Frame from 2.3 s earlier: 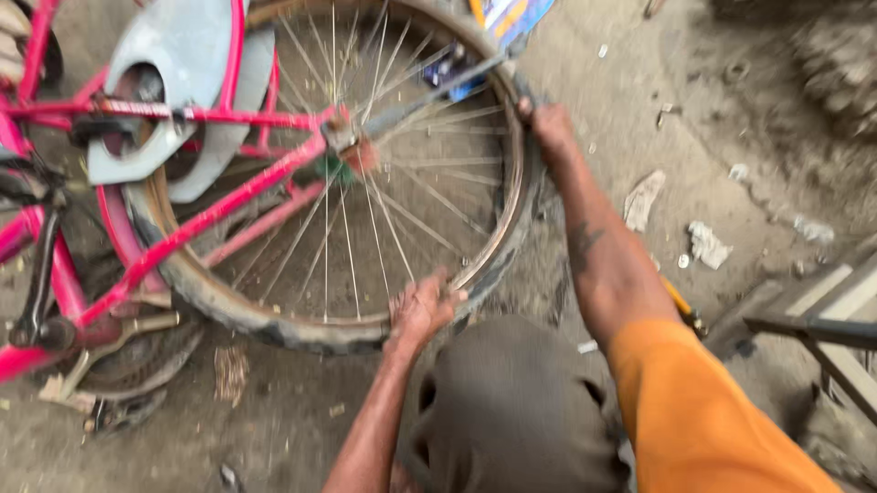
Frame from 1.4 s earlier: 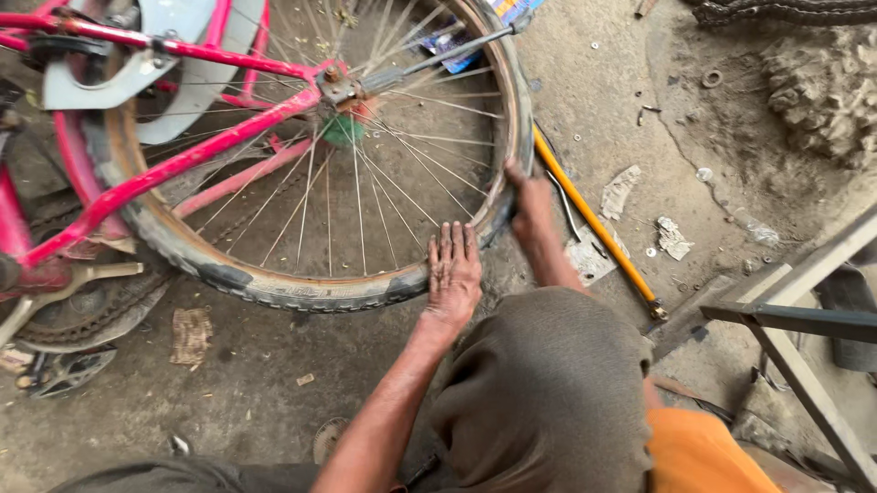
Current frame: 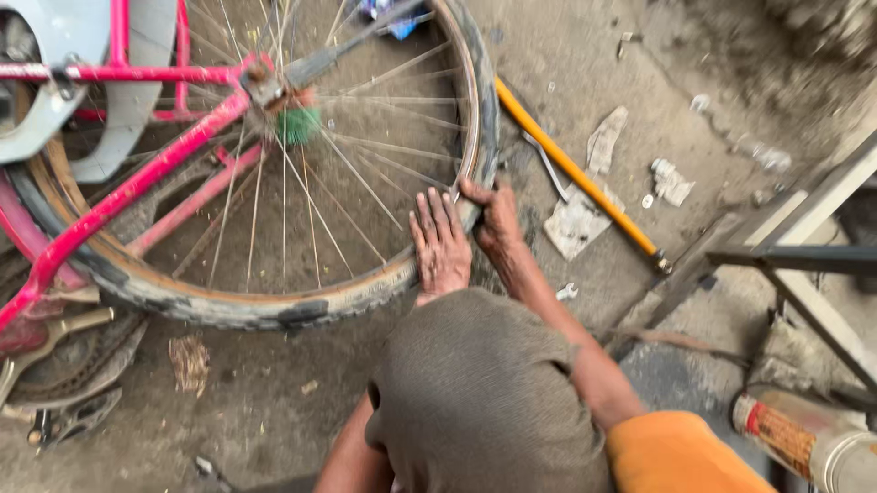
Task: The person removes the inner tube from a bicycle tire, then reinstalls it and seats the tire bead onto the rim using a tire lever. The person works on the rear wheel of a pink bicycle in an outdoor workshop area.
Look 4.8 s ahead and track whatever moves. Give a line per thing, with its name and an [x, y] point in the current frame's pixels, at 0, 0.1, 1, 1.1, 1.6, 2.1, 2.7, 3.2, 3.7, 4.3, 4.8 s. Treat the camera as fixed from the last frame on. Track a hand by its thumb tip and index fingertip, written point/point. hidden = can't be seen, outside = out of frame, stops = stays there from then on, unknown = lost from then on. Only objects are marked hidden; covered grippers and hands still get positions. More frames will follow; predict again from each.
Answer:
bicycle rear wheel with worn tire: [281, 123] [277, 118] [281, 119] [281, 119] [283, 120] [283, 121] [282, 114] [270, 119] [286, 125] [290, 125] [307, 132]
metal tire lever: [547, 167] [547, 167] [547, 167] [547, 167] [547, 167] [547, 167] [547, 167] [547, 167] [547, 167] [500, 219] [568, 214]
left hand: [451, 234]/[444, 190] [451, 232]/[446, 189] [462, 206]/[450, 163] [466, 213]/[446, 166] [449, 239]/[426, 201] [440, 246]/[435, 209] [451, 239]/[445, 197] [478, 218]/[462, 198] [447, 216]/[468, 234] [431, 211]/[432, 215] [446, 211]/[445, 215]
right hand: [462, 180]/[466, 165] [465, 163]/[466, 152] [457, 171]/[463, 166] [451, 174]/[450, 176] [464, 172]/[471, 163] [449, 206]/[462, 188] [467, 171]/[468, 188] [562, 186]/[566, 174] [554, 130]/[552, 119] [476, 202]/[475, 190] [536, 224]/[533, 217]

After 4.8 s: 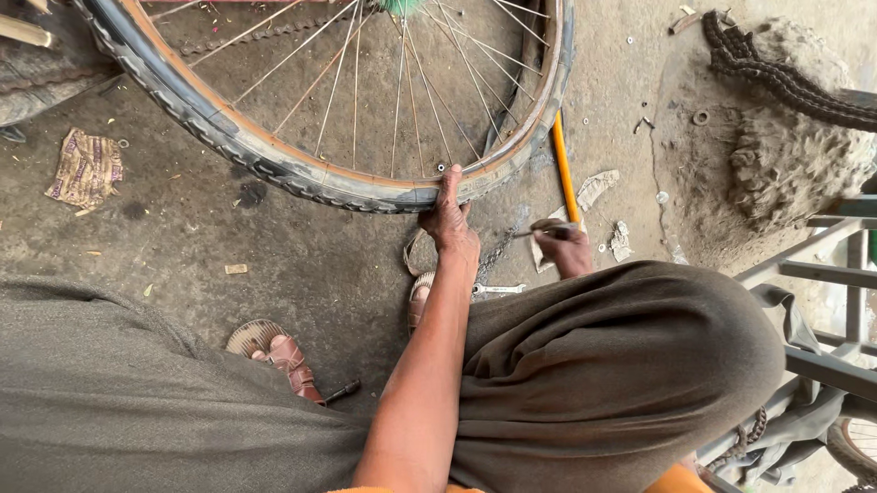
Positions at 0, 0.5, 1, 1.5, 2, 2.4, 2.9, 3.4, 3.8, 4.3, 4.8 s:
bicycle rear wheel with worn tire: [367, 16] [372, 44] [375, 59] [373, 57] [373, 52] [373, 65] [370, 33] [361, 18] [364, 30] [373, 29] [383, 61]
metal tire lever: [548, 229] [572, 105] [512, 139] [469, 109] [473, 121] [513, 169] [470, 207] [509, 187] [497, 193] [494, 210] [419, 138]
left hand: [457, 171]/[441, 176] [461, 172]/[440, 178] [463, 173]/[441, 178] [464, 172]/[452, 181] [461, 172]/[455, 186] [465, 182]/[463, 183] [461, 190]/[445, 181] [427, 171]/[420, 182] [418, 178]/[397, 177] [426, 181]/[400, 174] [439, 180]/[424, 175]
right hand: [528, 222]/[523, 216] [565, 136]/[559, 129] [523, 117]/[535, 135] [478, 110]/[489, 120] [479, 129]/[483, 148] [524, 174]/[511, 179] [469, 194]/[478, 134] [510, 194]/[497, 144] [483, 204]/[500, 145] [508, 227]/[492, 213] [422, 151]/[400, 158]

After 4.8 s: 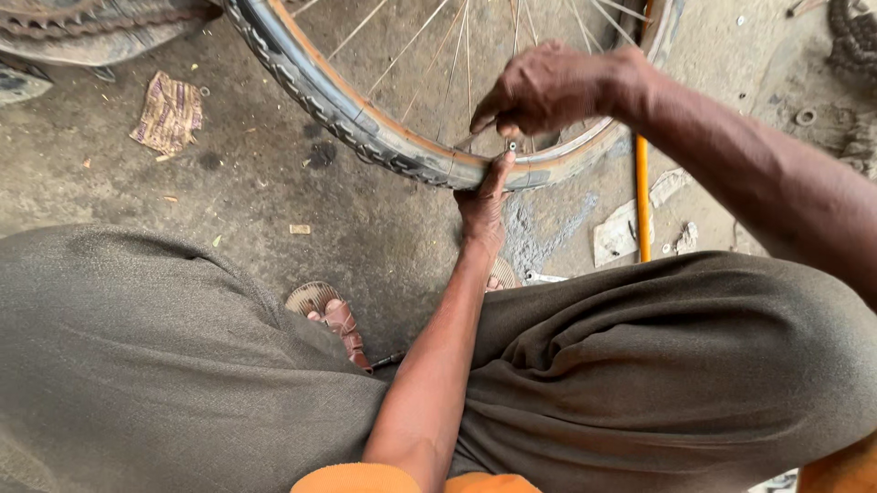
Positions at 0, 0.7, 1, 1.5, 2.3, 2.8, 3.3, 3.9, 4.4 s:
bicycle rear wheel with worn tire: [466, 21] [472, 36] [473, 29] outside outside outside outside stops
metal tire lever: [500, 110] [496, 148] [479, 192] [466, 194] [476, 212] [529, 224] [570, 233] stops
left hand: [510, 157]/[489, 149] [512, 167]/[482, 142] [503, 171]/[490, 148] [273, 115]/[257, 112] [498, 170]/[487, 158] [507, 166]/[488, 156] [478, 193]/[488, 149] [479, 208]/[481, 153] [453, 195]/[467, 158]
right hand: [501, 124]/[474, 129] [498, 162]/[524, 162] [486, 199]/[476, 153] [457, 191]/[470, 135] [447, 190]/[444, 162] [487, 231]/[464, 201] [642, 117]/[612, 123] [614, 89]/[605, 84] [624, 77]/[599, 91]

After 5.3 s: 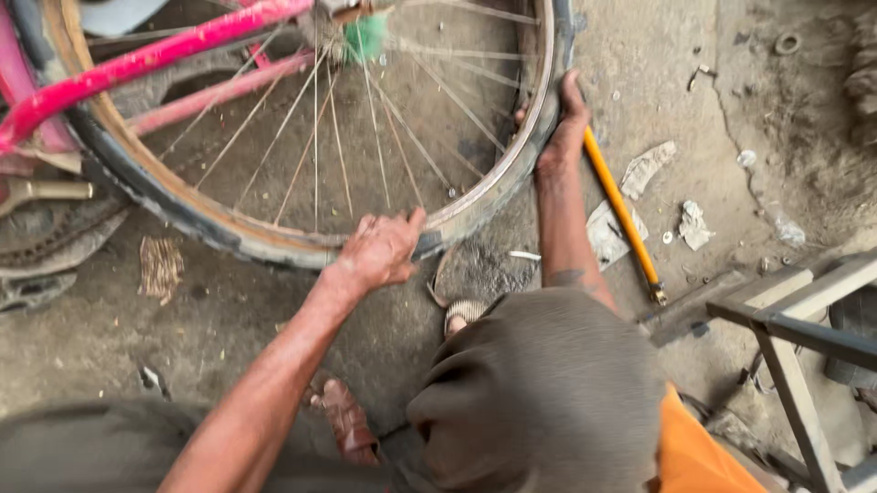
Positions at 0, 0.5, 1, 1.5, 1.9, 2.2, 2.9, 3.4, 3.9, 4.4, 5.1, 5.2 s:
bicycle rear wheel with worn tire: [329, 44] [330, 37] [337, 33] [339, 28] [336, 39] [359, 102] [347, 82] [346, 67] [347, 69] [343, 47] [353, 51] [350, 50]
metal tire lever: [526, 256] [526, 256] [526, 256] [526, 256] [526, 256] [526, 256] [601, 63] [472, 111] [491, 110] [528, 189] [510, 124] [493, 112]
left hand: [405, 264]/[414, 216] [404, 259]/[408, 219] [294, 128]/[289, 102] [398, 198]/[373, 191] [478, 225]/[464, 181] [492, 223]/[480, 180] [495, 218]/[487, 171] [495, 209]/[492, 170] [496, 206]/[495, 170] [495, 209]/[496, 161] [488, 213]/[491, 172] [491, 212]/[493, 170]
right hand: [584, 48]/[537, 71] [575, 54]/[533, 66] [495, 172]/[495, 168] [518, 134]/[522, 130] [521, 128]/[512, 139] [552, 234]/[552, 216] [590, 78]/[562, 95] [511, 119]/[522, 125] [539, 124]/[538, 123] [546, 182]/[535, 139] [528, 108]/[503, 130] [502, 123]/[532, 129]

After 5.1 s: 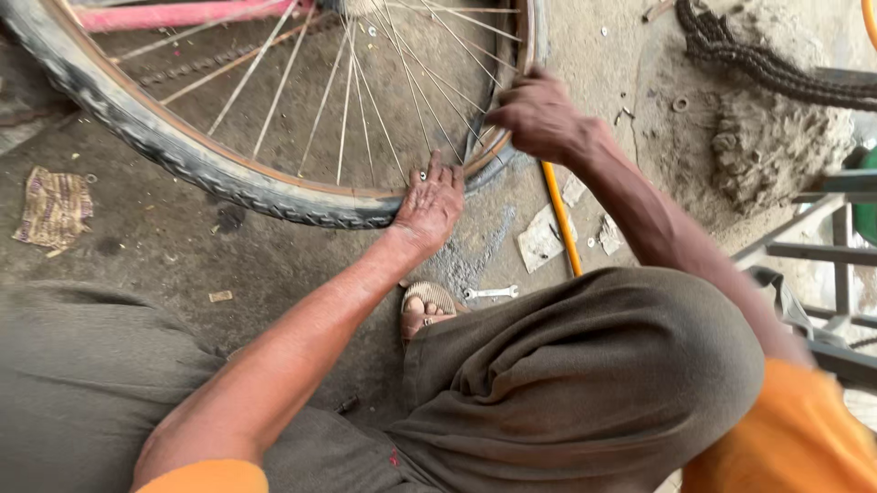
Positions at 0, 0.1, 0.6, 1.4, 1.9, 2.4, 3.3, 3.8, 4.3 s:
metal tire lever: [507, 112] [486, 101] [491, 154] [526, 162] [457, 107] [482, 194] [540, 93] [477, 83] [485, 74]
left hand: [444, 204]/[451, 165] [448, 203]/[454, 163] [455, 201]/[465, 162] [442, 206]/[451, 164] [447, 212]/[454, 164] [469, 202]/[469, 163] [451, 197]/[454, 158] stops
right hand: [507, 107]/[480, 124] [476, 118]/[502, 130] [482, 161]/[476, 151] [517, 161]/[526, 119] [454, 114]/[485, 119] [495, 199]/[495, 153] [530, 91]/[532, 111] [469, 108]/[490, 116] [482, 109]/[493, 110]

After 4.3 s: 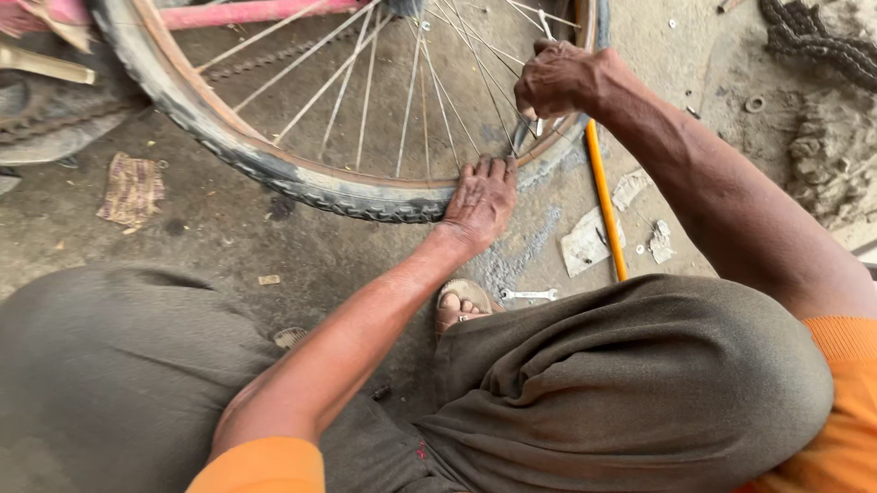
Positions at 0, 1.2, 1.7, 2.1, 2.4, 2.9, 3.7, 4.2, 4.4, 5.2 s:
bicycle rear wheel with worn tire: [391, 16] outside outside outside [398, 3] [393, 3] [404, 33] [406, 40] stops
metal tire lever: [543, 74] [543, 190] [541, 178] [547, 176] [552, 175] [560, 161] [567, 99] [521, 103] [545, 109] [564, 176]
left hand: [496, 198]/[505, 157] [413, 99]/[400, 59] [136, 19]/[147, 43] [132, 3]/[159, 43] [161, 10]/[186, 50] [183, 36]/[192, 82] [149, 0]/[162, 54] [160, 25]/[164, 72] [158, 23]/[166, 73] [195, 62]/[244, 120]
right hand: [535, 106]/[546, 107] [545, 199]/[539, 152] [525, 190]/[543, 143] [527, 194]/[527, 167] [544, 190]/[546, 148] [553, 159]/[569, 122] [567, 95]/[537, 115] [507, 124]/[515, 140] [530, 141]/[550, 150] [563, 189]/[563, 146]

